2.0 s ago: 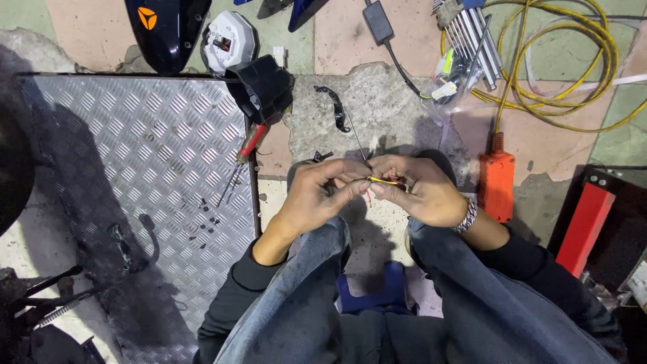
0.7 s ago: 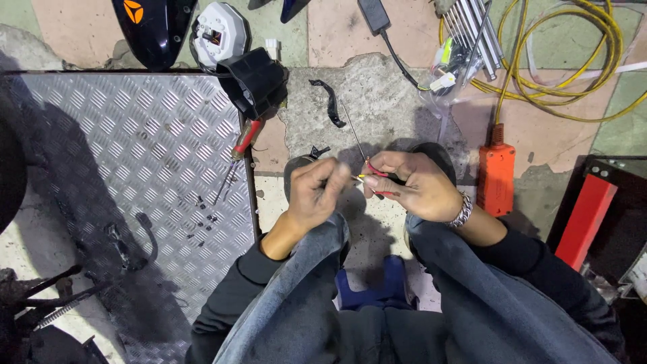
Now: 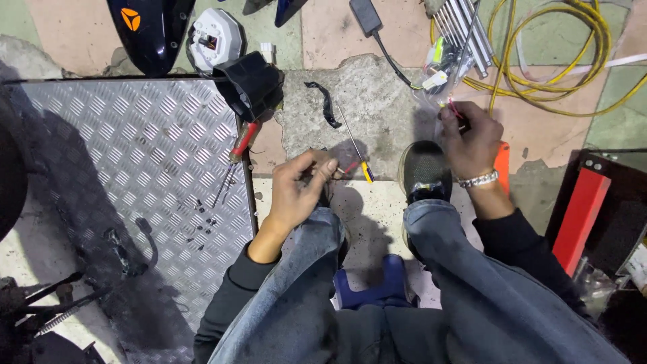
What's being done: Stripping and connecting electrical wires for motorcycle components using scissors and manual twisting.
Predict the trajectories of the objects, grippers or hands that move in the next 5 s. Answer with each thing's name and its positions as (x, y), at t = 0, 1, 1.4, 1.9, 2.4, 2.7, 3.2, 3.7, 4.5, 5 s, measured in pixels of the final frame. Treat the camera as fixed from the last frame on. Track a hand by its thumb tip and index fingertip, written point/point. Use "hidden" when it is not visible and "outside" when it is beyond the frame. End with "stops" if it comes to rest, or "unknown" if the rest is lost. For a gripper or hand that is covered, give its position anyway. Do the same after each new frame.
short wire lead with white connector: (457, 113) (411, 140) (390, 136) (383, 104) stops
old black ignition switch with cut wires: (326, 167) (352, 128) (346, 90) outside stops
clear plastic bag of parts: (441, 71) (441, 71) (441, 71) (441, 75) (426, 104) (410, 125) (389, 134) (396, 134) (425, 97) (461, 67)
black ignition switch with red wire and white plug: hidden hidden hidden hidden hidden hidden (387, 142) (381, 141) (353, 102) (369, 125)
left hand: (339, 164)/(334, 170) (332, 132)/(331, 117) (324, 94)/(329, 88) (394, 135)/(400, 128) (410, 113)/(413, 107) (405, 140)/(416, 136) (373, 152)/(374, 144) (367, 149)/(368, 143) (321, 122)/(327, 112) (348, 139)/(355, 128)
right hand: (445, 112)/(447, 113) (404, 142)/(390, 156) (384, 126)/(373, 117) (416, 101)/(443, 87) (430, 113)/(436, 113) (452, 111)/(431, 106) (413, 117)/(404, 112) (410, 118)/(404, 124) (442, 98)/(440, 103) (441, 130)/(454, 105)

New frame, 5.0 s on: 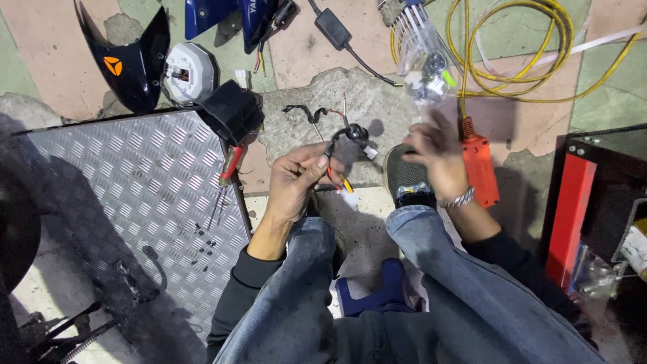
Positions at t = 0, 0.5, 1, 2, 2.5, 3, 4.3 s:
clear plastic bag of parts: (427, 75) (450, 155) stops
black ignition switch with red wire and white plug: (342, 142) (378, 227) outside hidden hidden hidden hidden
left hand: (323, 157)/(330, 145) (343, 226)/(360, 211) outside unknown
right hand: (419, 136)/(430, 110) (405, 230)/(403, 248) outside unknown

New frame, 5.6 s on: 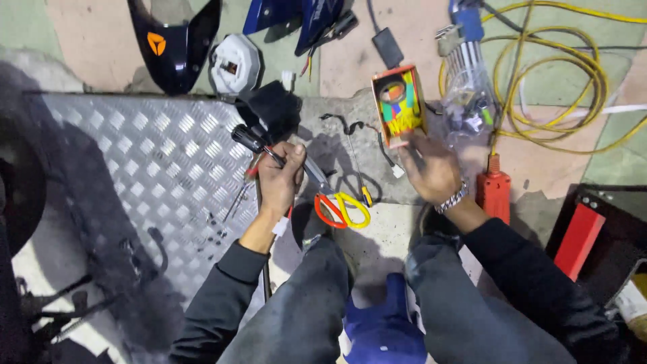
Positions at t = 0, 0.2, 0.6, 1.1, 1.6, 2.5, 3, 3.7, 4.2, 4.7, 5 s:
black ignition switch with red wire and white plug: (257, 144) (234, 140) (225, 142) (241, 157) (255, 161) (270, 150) (274, 139) stops
scissors with yellow and red handles: (332, 197) (318, 194) (309, 215) (311, 210) (325, 190) (295, 210) outside stops
orange box of heat-shrink tubing: (399, 106) (376, 131) (361, 125) stops
green lighter: hidden hidden hidden hidden hidden hidden hidden hidden hidden outside (349, 212)
left hand: (297, 146)/(297, 164) (280, 139)/(283, 154) (271, 136)/(274, 155) (268, 144)/(279, 150) (301, 156)/(305, 164) (253, 126)/(253, 123) outside (184, 67)/(208, 43) (128, 43)/(150, 2) outside/(378, 323) (317, 141)/(331, 147)
right hand: (397, 148)/(400, 140) (384, 166)/(385, 158) (380, 176)/(377, 158) (316, 210)/(309, 189) (316, 191)/(322, 165) (295, 153)/(290, 122) outside (271, 27)/(242, 27) outside (346, 200)/(332, 147) (338, 105)/(334, 103)

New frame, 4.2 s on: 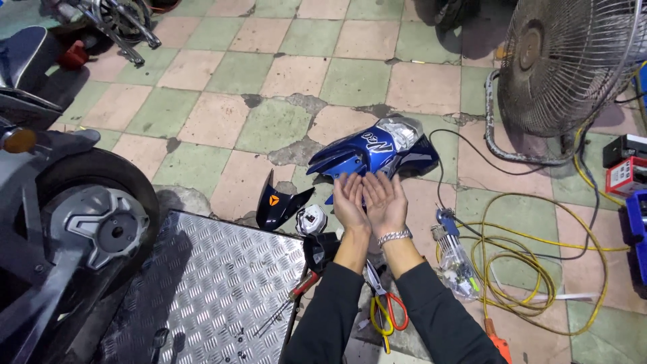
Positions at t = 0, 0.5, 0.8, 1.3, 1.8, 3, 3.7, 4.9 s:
scissors with yellow and red handles: (381, 298) (381, 298) (381, 298) (381, 298) (393, 227) (406, 258) (402, 262) (394, 254)
green lighter: hidden (437, 357) (428, 281) (368, 248) (378, 235) stops
left hand: (336, 178)/(346, 170) (444, 302)/(458, 271) (408, 244)/(410, 262) (363, 243)/(353, 259) (360, 291)/(357, 293) (372, 275)/(373, 268) (379, 285)/(370, 273) (378, 278)/(374, 270)
right hand: (399, 173)/(380, 169) (432, 256)/(426, 232) (417, 240)/(414, 240) (387, 305)/(392, 300) (386, 317)/(394, 295) (403, 317)/(406, 296) (410, 306)/(408, 282) (399, 297)/(401, 276)

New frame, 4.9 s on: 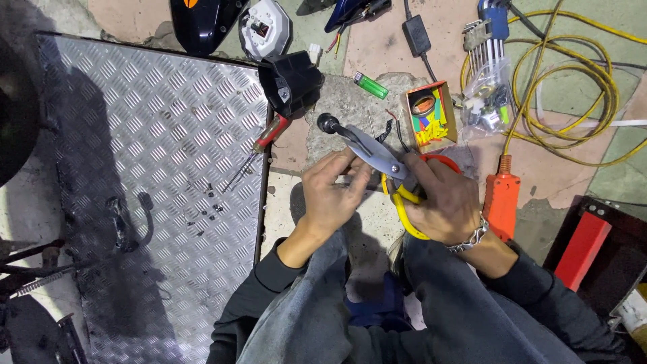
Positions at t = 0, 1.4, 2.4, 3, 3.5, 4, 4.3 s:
black ignition switch with red wire and white plug: (335, 126) (342, 136) (380, 165) (378, 182) (383, 186) (355, 153) (358, 158)
scissors with yellow and red handles: (402, 176) (408, 177) (428, 151) (414, 153) (428, 150) (417, 197) (410, 197)
left hand: (370, 161)/(364, 151) (370, 167)/(371, 153) (380, 178)/(371, 167) (373, 166)/(374, 159) (362, 158)/(358, 148) (348, 151)/(346, 145) (348, 154)/(347, 146)
right hand: (400, 184)/(408, 155) (410, 190)/(410, 160) (398, 170)/(407, 151) (381, 177)/(401, 148) (391, 158)/(417, 137) (408, 212)/(413, 182) (406, 214)/(407, 186)

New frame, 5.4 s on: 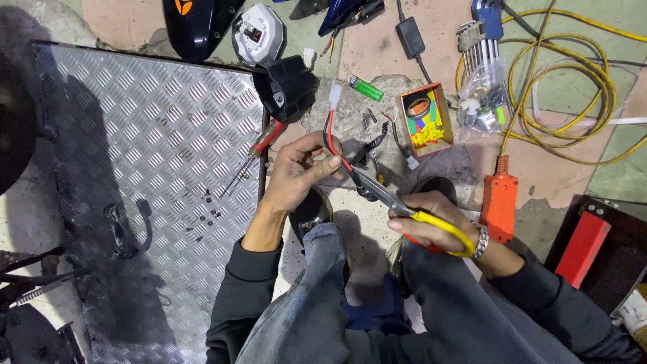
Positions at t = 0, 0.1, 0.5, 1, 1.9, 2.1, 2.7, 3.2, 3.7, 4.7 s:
black ignition switch with red wire and white plug: (356, 179) (353, 176) (358, 174) (368, 192) (371, 221) (370, 219) (369, 202) (341, 156) (336, 161) (335, 153)
scissors with yellow and red handles: (402, 209) (401, 209) (418, 182) (401, 179) (395, 179) (397, 178) (405, 188) (392, 190) (377, 177) (367, 175)
left hand: (339, 159)/(339, 152) (339, 161)/(338, 154) (338, 159)/(341, 156) (364, 190)/(363, 181) (346, 201)/(343, 205) (340, 197)/(342, 202) (353, 173)/(356, 156) (343, 156)/(343, 149) (336, 154)/(343, 152) (338, 158)/(336, 151)
right hand: (391, 222)/(401, 230) (390, 219)/(397, 230) (377, 202)/(397, 167) (371, 197)/(383, 171) (369, 212)/(375, 182) (371, 210)/(377, 181) (371, 202)/(382, 180) (379, 204)/(383, 185) (369, 186)/(373, 174) (358, 181)/(364, 175)

